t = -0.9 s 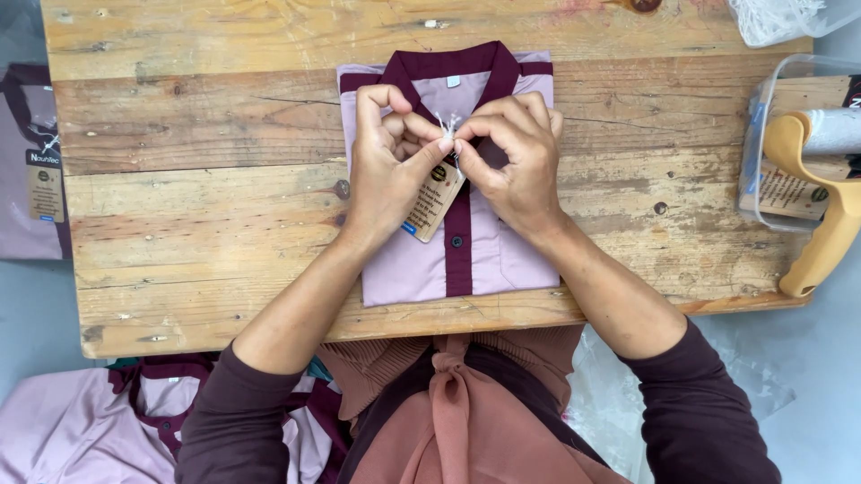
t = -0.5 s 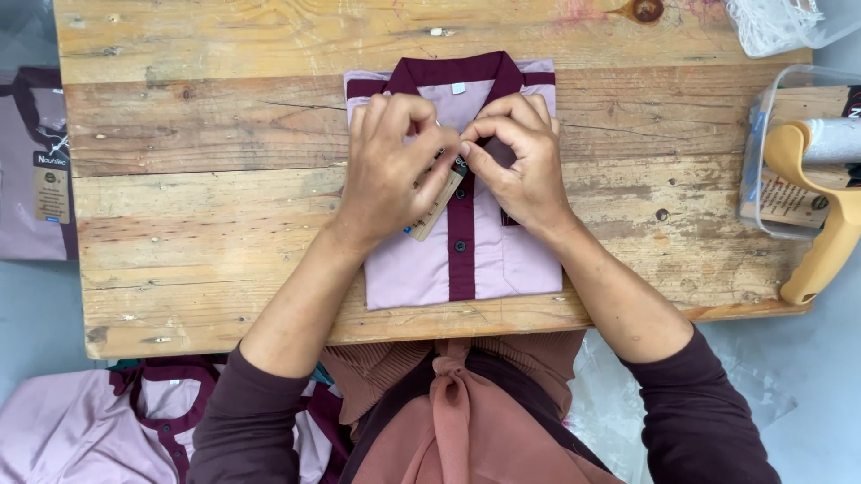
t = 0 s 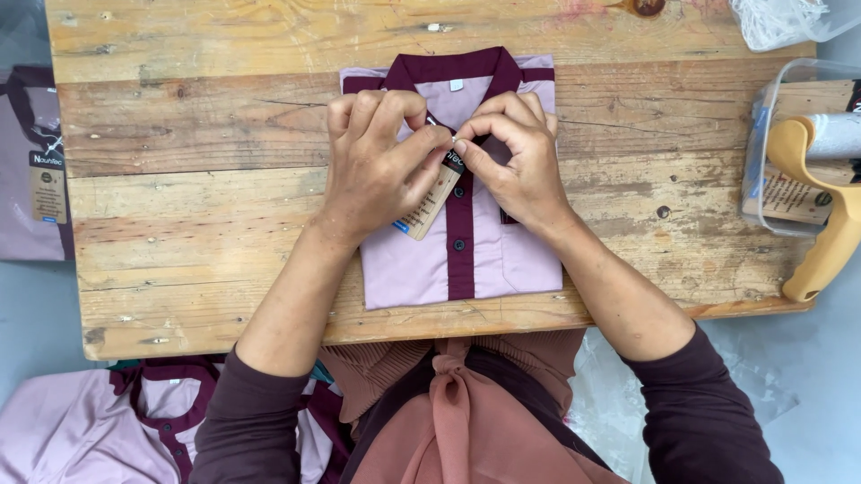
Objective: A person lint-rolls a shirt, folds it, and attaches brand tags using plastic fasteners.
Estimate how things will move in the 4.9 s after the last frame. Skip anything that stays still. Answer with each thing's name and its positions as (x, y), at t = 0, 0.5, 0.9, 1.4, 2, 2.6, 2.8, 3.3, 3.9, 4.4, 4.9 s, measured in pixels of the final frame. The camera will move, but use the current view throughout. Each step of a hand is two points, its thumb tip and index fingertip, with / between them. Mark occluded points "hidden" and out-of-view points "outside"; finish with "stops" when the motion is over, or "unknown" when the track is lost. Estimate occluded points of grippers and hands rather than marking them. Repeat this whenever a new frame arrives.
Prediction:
white string tag fastener: (452, 137) (452, 139) (449, 143) (446, 147) (448, 148) (455, 142) (453, 148) (461, 122) (467, 125) (482, 123) (480, 120)
left hand: (438, 135)/(438, 143) (445, 122)/(440, 132) (446, 135)/(434, 140) (443, 154)/(432, 155) (437, 149)/(435, 147) (414, 141)/(433, 115) (439, 144)/(433, 136) (412, 143)/(450, 111) (429, 145)/(427, 150) (457, 121)/(456, 145) (468, 113)/(483, 105)
right hand: (453, 143)/(459, 143) (452, 144)/(456, 144) (449, 146)/(455, 144) (449, 164)/(450, 137) (440, 160)/(446, 139) (448, 149)/(454, 141) (447, 147)/(453, 144) (465, 128)/(468, 125) (468, 128)/(472, 123) (493, 109)/(490, 102) (494, 152)/(493, 138)

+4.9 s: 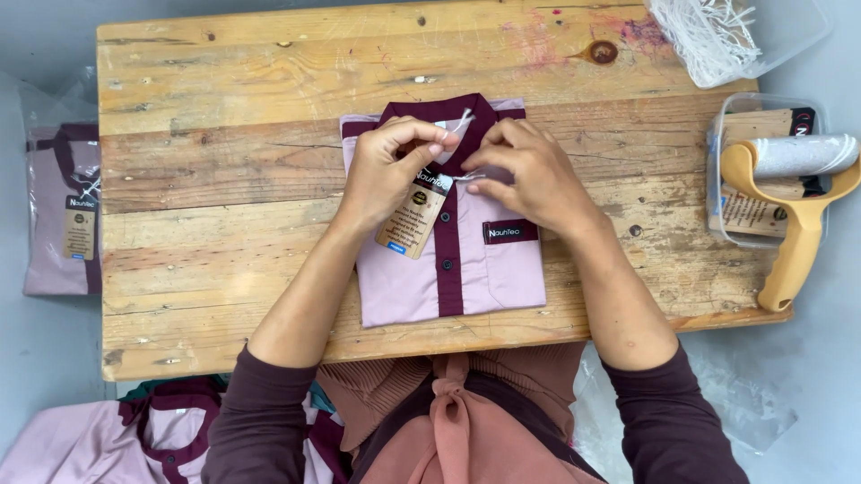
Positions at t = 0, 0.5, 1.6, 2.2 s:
left hand: (445, 144)/(457, 137) (459, 149)/(441, 119) (457, 156)/(440, 111) (450, 159)/(448, 174)
right hand: (472, 178)/(470, 166) (471, 152)/(479, 151) (466, 159)/(456, 145) (469, 165)/(467, 176)

